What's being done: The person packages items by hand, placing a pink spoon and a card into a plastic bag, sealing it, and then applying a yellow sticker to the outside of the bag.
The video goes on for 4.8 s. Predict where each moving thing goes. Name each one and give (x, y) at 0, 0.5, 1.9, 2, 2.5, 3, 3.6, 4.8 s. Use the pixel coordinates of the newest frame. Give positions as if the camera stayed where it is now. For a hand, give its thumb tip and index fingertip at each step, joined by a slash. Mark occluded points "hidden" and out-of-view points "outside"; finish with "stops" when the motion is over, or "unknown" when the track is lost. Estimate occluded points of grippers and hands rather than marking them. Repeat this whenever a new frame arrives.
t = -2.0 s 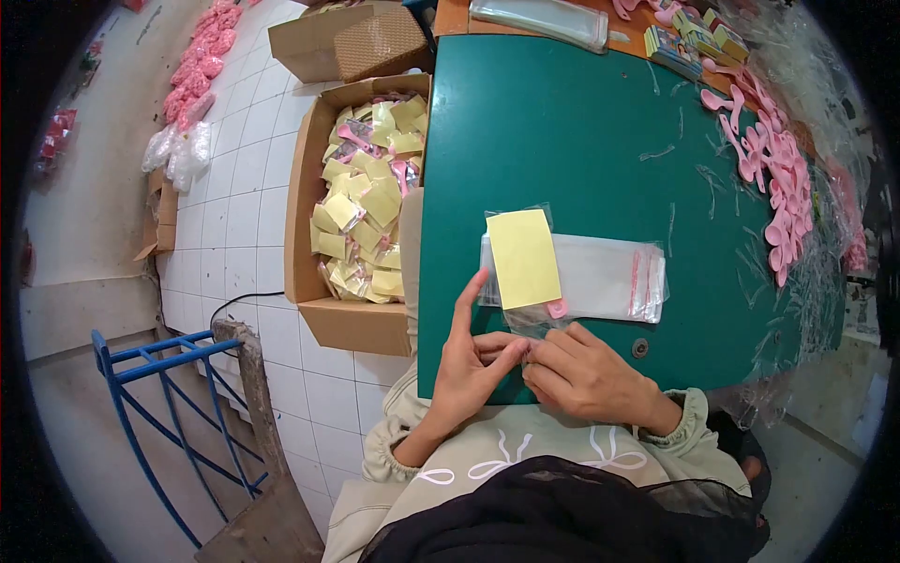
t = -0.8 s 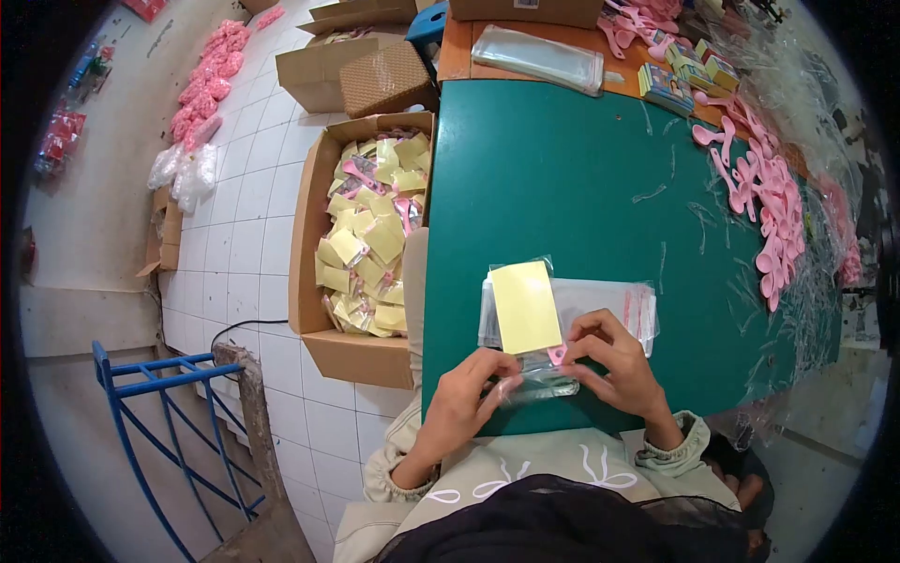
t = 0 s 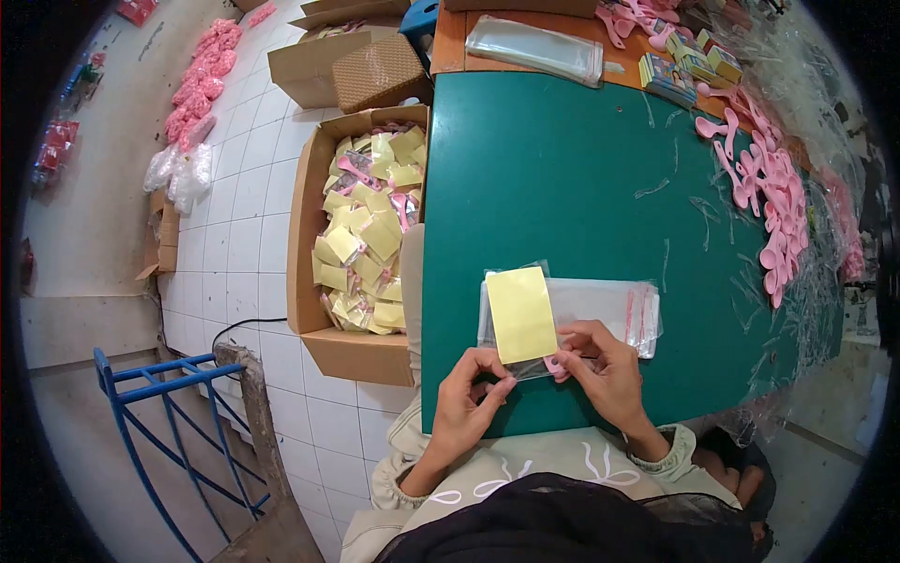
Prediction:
clear packet with yellow card and pink spoon: (523, 322) (366, 260) hidden hidden hidden hidden hidden hidden
pink plastic spoon: hidden hidden (753, 193) (723, 202) (696, 290) (680, 277) (670, 251) (629, 268)
clear plastic bag: hidden hidden hidden hidden (580, 319) (592, 295) (571, 283) (597, 282)
left hand: (512, 384)/(500, 365) (368, 328)/(338, 282) (471, 300)/(466, 253) (514, 302)/(517, 267) (609, 294)/(609, 276) (599, 276)/(588, 248) (594, 277)/(591, 240) (594, 270)/(610, 278)
right hand: (560, 354)/(558, 332) (720, 211)/(718, 198) (760, 195)/(742, 197) (728, 222)/(711, 220) (712, 278)/(726, 245) (712, 257)/(722, 241) (709, 242)/(726, 223) (678, 272)/(679, 222)

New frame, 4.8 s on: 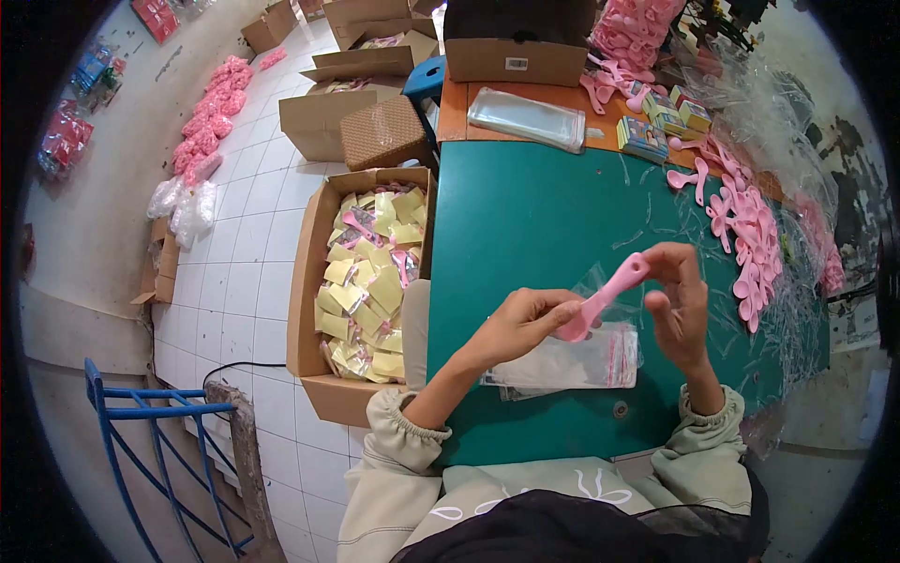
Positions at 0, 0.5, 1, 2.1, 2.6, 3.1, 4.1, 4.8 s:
pink plastic spoon: (603, 298) (516, 324) (515, 328) (550, 358) (558, 349) (568, 361) (554, 348) (553, 357)
clear plastic bag: (579, 317) (542, 281) (542, 283) (565, 340) (567, 341) (574, 351) (535, 324) (533, 336)
picture card with yellow back: hidden hidden (650, 133) (589, 326) (572, 331) (578, 342) (534, 309) (531, 316)
left hand: (577, 306)/(591, 314) (518, 265)/(545, 271) (520, 268)/(546, 276) (577, 324)/(587, 307) (521, 361)/(523, 295) (518, 358)/(512, 286) (512, 392)/(503, 347) (519, 384)/(525, 353)
right hand: (640, 296)/(642, 260) (657, 125)/(666, 132) (673, 129)/(682, 127) (610, 331)/(617, 311) (603, 337)/(623, 329) (605, 345)/(616, 340) (532, 409)/(535, 398) (725, 249)/(726, 247)

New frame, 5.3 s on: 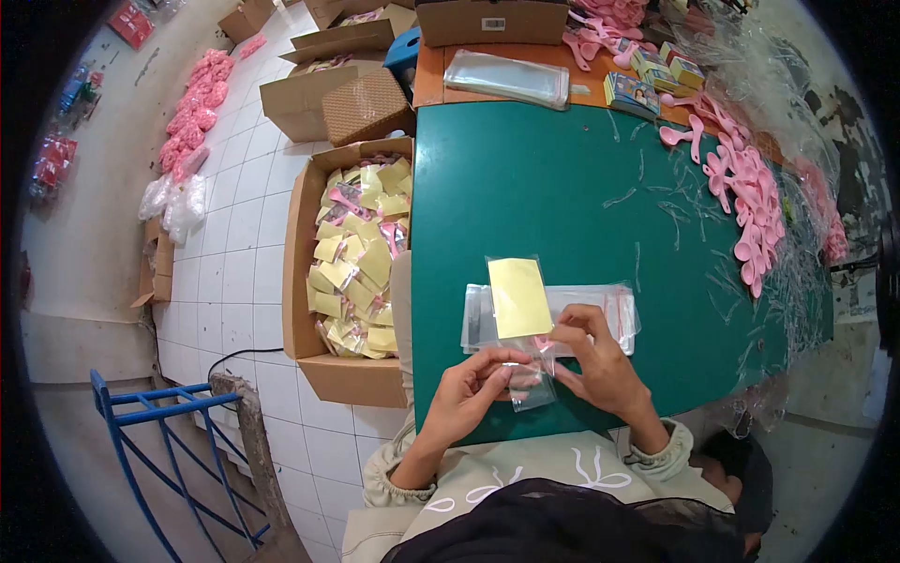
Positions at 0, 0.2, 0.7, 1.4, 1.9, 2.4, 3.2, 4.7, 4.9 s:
pink plastic spoon: (543, 341) (544, 342) (536, 352) (538, 356) (535, 368) hidden hidden hidden hidden
clear plastic bag: (523, 321) (519, 318) (513, 325) (513, 316) (509, 329) (323, 275) hidden hidden hidden
picture card with yellow back: (519, 297) (516, 303) (510, 310) (512, 312) (508, 325) (319, 276) hidden hidden hidden
pink plastic spoon: (696, 137) (696, 137) (696, 137) (696, 137) (696, 137) (698, 133) (710, 160) (635, 274) (645, 255)
clear plastic bag: hidden hidden hidden hidden hidden hidden (558, 323) (562, 277) (568, 278)
left hand: (504, 369)/(522, 355) (494, 376)/(506, 360) (498, 376)/(495, 369) (502, 370)/(495, 361) (499, 377)/(490, 339) (310, 342)/(282, 319) (555, 310)/(554, 285) (563, 265)/(567, 256) (568, 271)/(572, 251)
right hand: (553, 365)/(552, 334) (555, 362)/(551, 347) (544, 369)/(547, 356) (549, 348)/(553, 341) (552, 357)/(545, 338) (694, 145)/(708, 148) (739, 164)/(743, 156) (672, 261)/(680, 253) (696, 245)/(703, 241)

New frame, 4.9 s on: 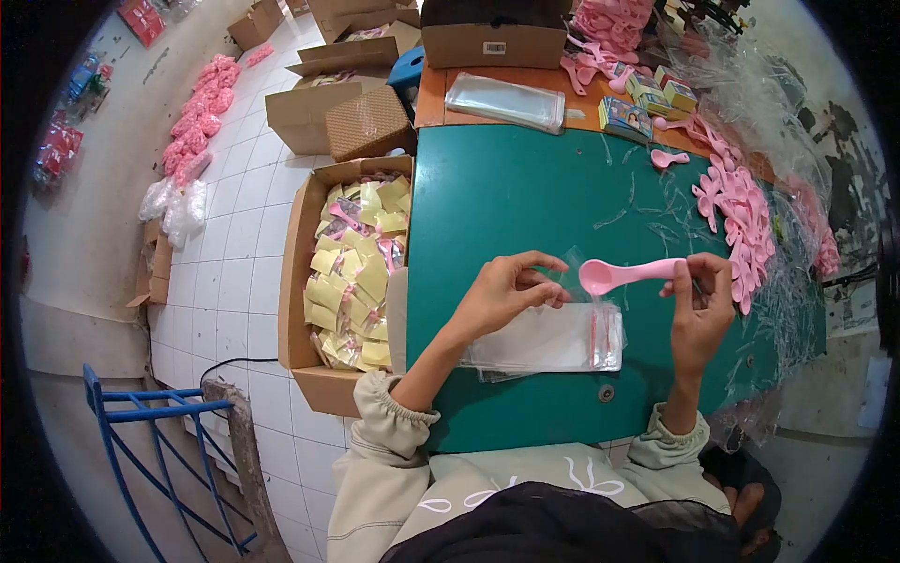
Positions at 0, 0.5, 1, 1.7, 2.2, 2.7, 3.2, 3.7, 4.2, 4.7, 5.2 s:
pink plastic spoon: (630, 273) (635, 270) (583, 295) (525, 242) (495, 270) (500, 334) (512, 369) (544, 360) (506, 338) stops
clear plastic bag: (557, 296) (559, 300) (563, 303) (537, 239) (524, 250) (533, 309) (540, 342) (560, 340) (499, 309) stops
picture card with yellow back: hidden hidden hidden (626, 115) (608, 121) (576, 282) (555, 330) (557, 334) (500, 289) stops
left hand: (557, 288)/(561, 270) (564, 284)/(567, 258) (572, 268)/(580, 241) (507, 227)/(534, 231) (497, 244)/(524, 245) (522, 290)/(534, 295) (517, 340)/(514, 277) (506, 354)/(508, 290) (476, 365)/(472, 327) (463, 367)/(460, 323) (480, 365)/(468, 317)
right hand: (680, 263)/(687, 260) (693, 253)/(702, 248) (632, 256)/(643, 250) (640, 109)/(655, 119) (629, 112)/(628, 113) (596, 281)/(601, 259) (571, 330)/(593, 316) (591, 331)/(601, 328) (527, 392)/(524, 365) (490, 381)/(494, 366) (493, 396)/(494, 387)

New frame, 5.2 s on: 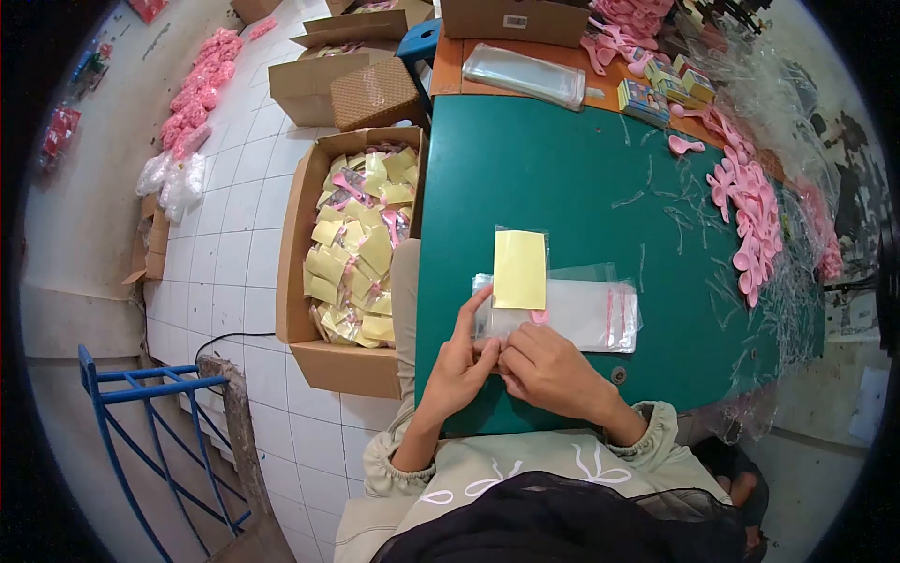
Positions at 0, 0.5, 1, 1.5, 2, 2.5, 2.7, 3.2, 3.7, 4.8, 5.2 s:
pink plastic spoon: (539, 315) (536, 316) (543, 330) (556, 352) (557, 354) (558, 365) (505, 350) hidden hidden hidden hidden
clear plastic bag: (519, 284) (518, 295) (522, 312) (530, 315) (529, 315) (530, 329) (465, 306) hidden hidden hidden hidden
picture card with yellow back: (519, 269) (519, 270) (520, 285) (528, 307) (529, 308) (527, 321) (461, 298) hidden hidden hidden hidden
pink plastic spoon: (685, 145) (685, 145) (685, 145) (685, 145) (685, 145) (685, 145) (685, 145) (685, 142) (678, 245) (632, 245) (649, 233)
clear plastic bag: hidden hidden hidden hidden hidden hidden hidden (557, 300) (565, 306) (560, 278) (566, 276)
left hand: (496, 342)/(485, 290) (493, 340)/(505, 316) (498, 364)/(519, 354) (508, 372)/(506, 363) (517, 366)/(508, 353) (522, 387)/(515, 342) (458, 378)/(440, 321) (351, 297)/(329, 260) (583, 280)/(576, 264) (577, 256)/(580, 234) (579, 256)/(582, 234)
right hand: (508, 375)/(511, 365) (699, 260)/(700, 260) (546, 361)/(556, 331) (572, 367)/(577, 356) (569, 347)/(569, 343) (586, 345)/(579, 328) (669, 205)/(663, 195) (702, 149)/(704, 139) (700, 232)/(701, 227) (683, 229)/(678, 211) (699, 224)/(699, 205)

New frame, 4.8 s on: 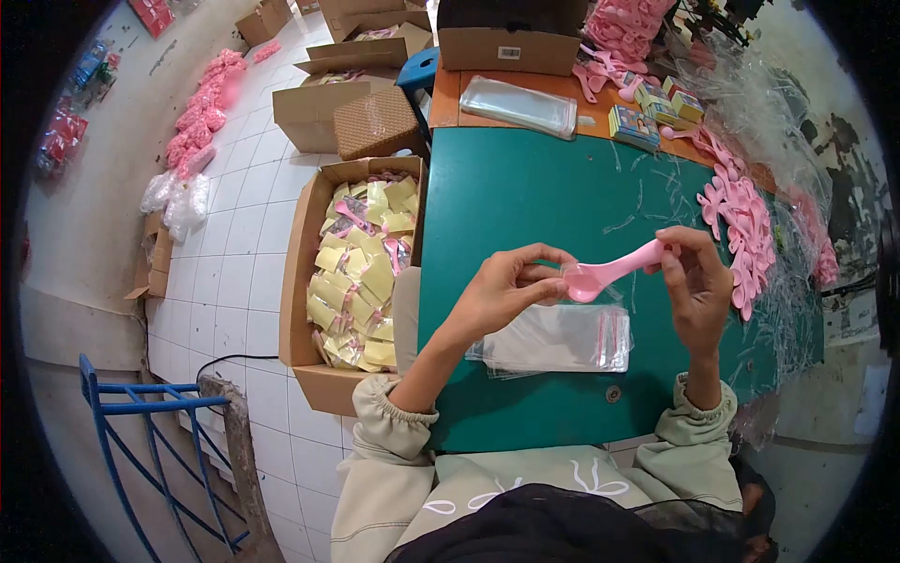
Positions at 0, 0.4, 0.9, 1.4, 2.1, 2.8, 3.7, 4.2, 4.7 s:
pink plastic spoon: (613, 270) (627, 258) (613, 276) (550, 270) (549, 266) (541, 299) (526, 326) (536, 373) (549, 387)
clear plastic bag: (551, 303) (557, 301) (558, 298) (544, 263) (560, 255) (560, 263) (546, 297) (551, 353) (565, 369)
picture card with yellow back: hidden hidden hidden hidden (636, 129) (633, 190) (610, 279) (580, 338) (567, 359)
left hand: (566, 282)/(570, 261) (568, 282)/(571, 261) (567, 280)/(573, 256) (543, 247)/(559, 251) (537, 246)/(560, 251) (543, 248)/(565, 254) (547, 278)/(560, 283) (566, 329)/(561, 285) (510, 381)/(511, 333)
right hand: (665, 252)/(660, 235) (680, 247)/(679, 229) (662, 254)/(658, 236) (608, 254)/(599, 237) (654, 130)/(660, 131) (675, 177)/(678, 170) (654, 262)/(657, 246) (583, 340)/(596, 326) (594, 363)/(606, 360)

